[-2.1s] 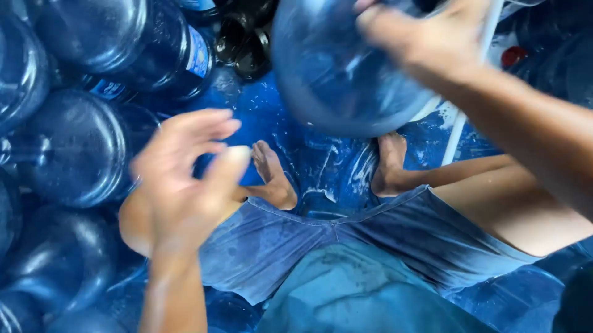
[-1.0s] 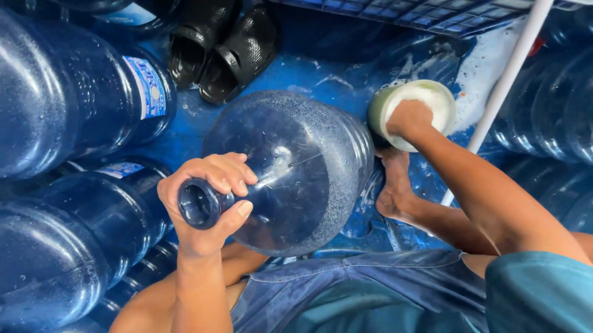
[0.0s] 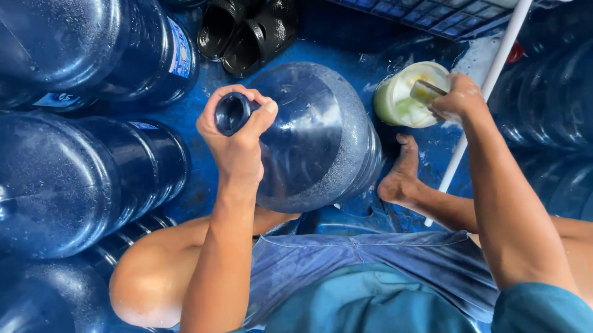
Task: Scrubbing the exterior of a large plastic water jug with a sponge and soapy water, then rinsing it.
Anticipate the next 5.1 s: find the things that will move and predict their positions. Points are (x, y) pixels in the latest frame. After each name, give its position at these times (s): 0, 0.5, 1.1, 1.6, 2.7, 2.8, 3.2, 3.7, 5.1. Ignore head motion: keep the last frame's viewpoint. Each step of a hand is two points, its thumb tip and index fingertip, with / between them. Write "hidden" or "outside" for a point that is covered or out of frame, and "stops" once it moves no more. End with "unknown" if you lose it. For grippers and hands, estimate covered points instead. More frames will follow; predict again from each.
large blue plastic water jug: (306, 136) (324, 126) (300, 123) (296, 120) (310, 121) (303, 127) (302, 131) (307, 132) (319, 127)
gray-brown scrubbing sponge: (429, 94) (398, 112) (336, 160) (338, 118) (332, 179) (363, 142) (357, 109) (304, 166) (319, 142)
left hand: (278, 104)/(257, 105) (288, 76)/(263, 68) (249, 76)/(213, 66) (263, 77)/(231, 66) (260, 81)/(242, 72) (261, 86)/(239, 75) (262, 89)/(243, 83) (278, 103)/(263, 85) (305, 92)/(285, 85)
right hand: (427, 109)/(439, 87) (408, 114)/(414, 90) (346, 161)/(340, 142) (364, 141)/(348, 110) (346, 176)/(333, 157) (355, 171)/(344, 148) (359, 146)/(344, 120) (355, 153)/(318, 133) (349, 170)/(314, 144)

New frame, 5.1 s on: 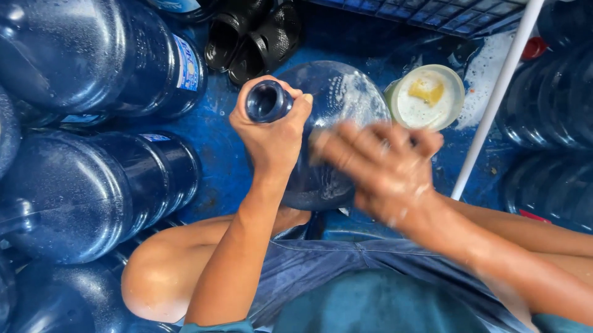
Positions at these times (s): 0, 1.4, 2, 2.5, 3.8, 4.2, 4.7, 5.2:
large blue plastic water jug: (320, 131) (306, 124) (310, 127) (311, 123) (302, 126) (308, 122) (316, 131) (322, 141)
gray-brown scrubbing sponge: (321, 146) (355, 126) (339, 175) (364, 110) (349, 125) (364, 131) (342, 124) (330, 168)
left hand: (306, 97)/(285, 91) (264, 91)/(240, 82) (253, 94)/(232, 88) (278, 110)/(252, 103) (268, 122)/(251, 101) (270, 114)/(254, 97) (291, 127)/(277, 105) (305, 146)/(297, 125)
right hand: (351, 173)/(315, 148) (358, 163)/(330, 146) (344, 192)/(327, 172) (369, 156)/(346, 131) (351, 156)/(327, 147) (347, 166)/(339, 149) (374, 157)/(346, 126) (373, 183)/(329, 166)

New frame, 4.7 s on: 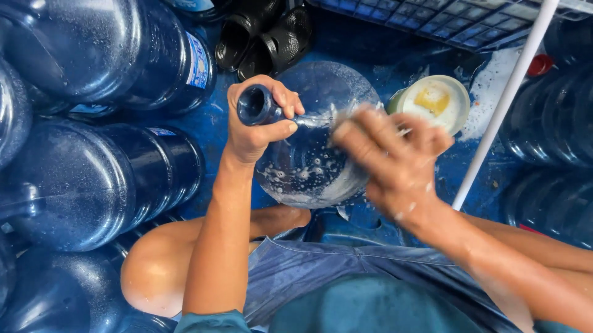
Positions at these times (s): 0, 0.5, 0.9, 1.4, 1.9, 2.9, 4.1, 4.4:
large blue plastic water jug: (317, 132) (322, 143) (328, 144) (328, 146) (339, 147) (309, 134) (308, 130) (312, 133)
gray-brown scrubbing sponge: (343, 127) (329, 170) (368, 102) (329, 103) (320, 106) (364, 148) (342, 125) (330, 135)
left hand: (292, 127)/(279, 105) (305, 147)/(298, 125) (319, 154)/(310, 135) (328, 148)/(306, 94) (328, 148)/(283, 65) (276, 102)/(257, 87) (280, 111)/(255, 96) (286, 118)/(273, 95)
right hand: (373, 161)/(346, 129) (371, 186)/(327, 168) (378, 154)/(343, 127) (346, 135)/(340, 88) (377, 118)/(321, 99) (367, 171)/(346, 156) (383, 143)/(347, 120) (358, 150)/(335, 125)

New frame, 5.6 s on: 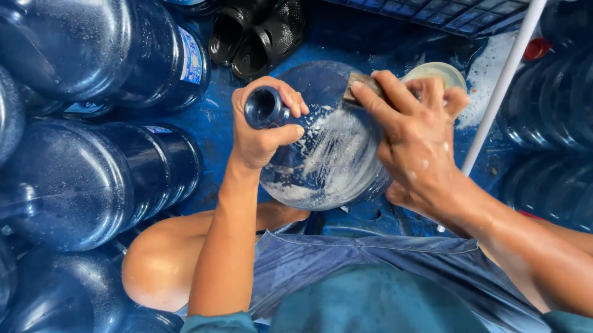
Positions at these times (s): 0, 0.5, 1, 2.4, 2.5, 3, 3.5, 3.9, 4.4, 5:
large blue plastic water jug: (324, 135) (337, 142) (329, 144) (323, 131) (318, 135) (322, 135) (320, 132) (307, 129) (317, 125) (321, 124)
gray-brown scrubbing sponge: (359, 91) (320, 72) (343, 101) (336, 187) (362, 152) (327, 134) (363, 161) (363, 133) (311, 191) (426, 97)
left hand: (297, 132)/(288, 107) (323, 143)/(308, 54) (312, 145)/(300, 68) (275, 93)/(255, 77) (275, 96)/(259, 83) (292, 96)/(280, 83) (270, 90)/(254, 77) (259, 83)/(245, 74) (250, 86)/(233, 74) (297, 121)/(272, 95)
right hand: (373, 146)/(330, 114) (353, 96)/(311, 74) (377, 136)/(329, 102) (361, 203)/(330, 170) (369, 175)/(343, 160) (361, 147)/(335, 124) (349, 185)/(343, 171) (346, 177)/(340, 158) (313, 177)/(312, 185) (421, 112)/(417, 96)

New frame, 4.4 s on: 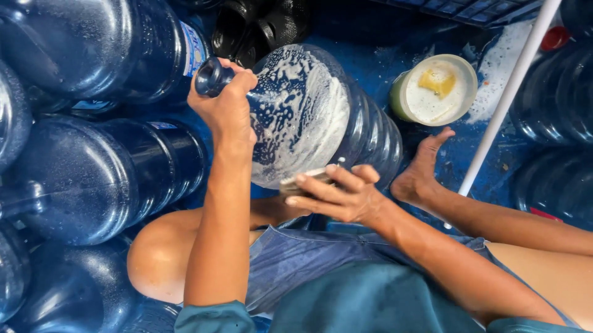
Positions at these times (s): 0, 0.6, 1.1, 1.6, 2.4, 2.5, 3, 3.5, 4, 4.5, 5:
large blue plastic water jug: (313, 118) (315, 117) (314, 108) (303, 110) (303, 102) (314, 101) (318, 114) (310, 117) (317, 118) (316, 128) (317, 132)
gray-brown scrubbing sponge: (306, 184) (427, 93) (326, 167) (359, 94) (363, 103) (308, 135) (313, 163) (329, 102) (306, 159) (318, 83) (294, 74)
left hand: (246, 79)/(229, 67) (291, 113)/(266, 87) (263, 67)/(239, 60) (259, 70)/(246, 65) (251, 64)/(238, 59) (253, 62)/(241, 58) (281, 82)/(268, 75) (284, 88)/(271, 79) (290, 93)/(274, 81) (311, 116)/(296, 102) (319, 122)/(307, 108)
right hand: (308, 170)/(307, 178) (421, 108)/(418, 91) (338, 175)/(328, 152) (353, 148)/(337, 118) (353, 141)/(347, 126) (341, 143)/(332, 124) (334, 161)/(311, 149) (354, 138)/(323, 112) (339, 166)/(308, 149) (359, 108)/(320, 69) (357, 82)/(304, 64)

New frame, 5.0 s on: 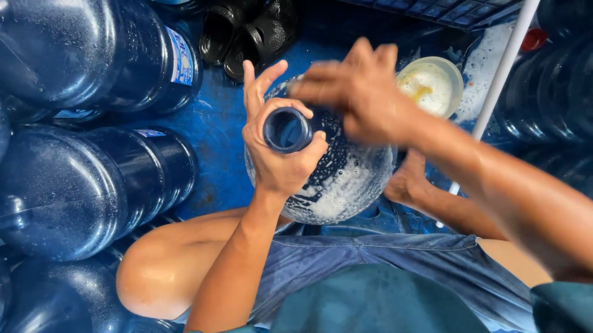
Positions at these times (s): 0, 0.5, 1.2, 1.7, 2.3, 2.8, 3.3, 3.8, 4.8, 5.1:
large blue plastic water jug: (320, 150) (323, 141) (311, 134) (313, 131) (300, 122) (308, 122) (315, 130) (320, 145) (320, 129) (314, 125)
gray-brown scrubbing sponge: (294, 90) (374, 114) (367, 131) (328, 191) (364, 111) (325, 135) (316, 189) (358, 104) (382, 124) (360, 160)
left hand: (322, 139)/(309, 127) (295, 123)/(284, 114) (266, 105)/(254, 96) (258, 113)/(241, 93) (251, 96)/(234, 80) (262, 114)/(245, 92) (269, 129)/(253, 108) (286, 151)/(275, 130) (286, 93)/(264, 81) (261, 84)/(242, 77)
right hand: (358, 95)/(304, 80) (383, 165)/(360, 135) (362, 167)/(360, 148) (333, 178)/(333, 181) (349, 150)/(340, 137) (341, 156)/(334, 134) (316, 176)/(310, 172) (371, 154)/(334, 126) (374, 172)/(379, 148) (340, 173)/(340, 173)

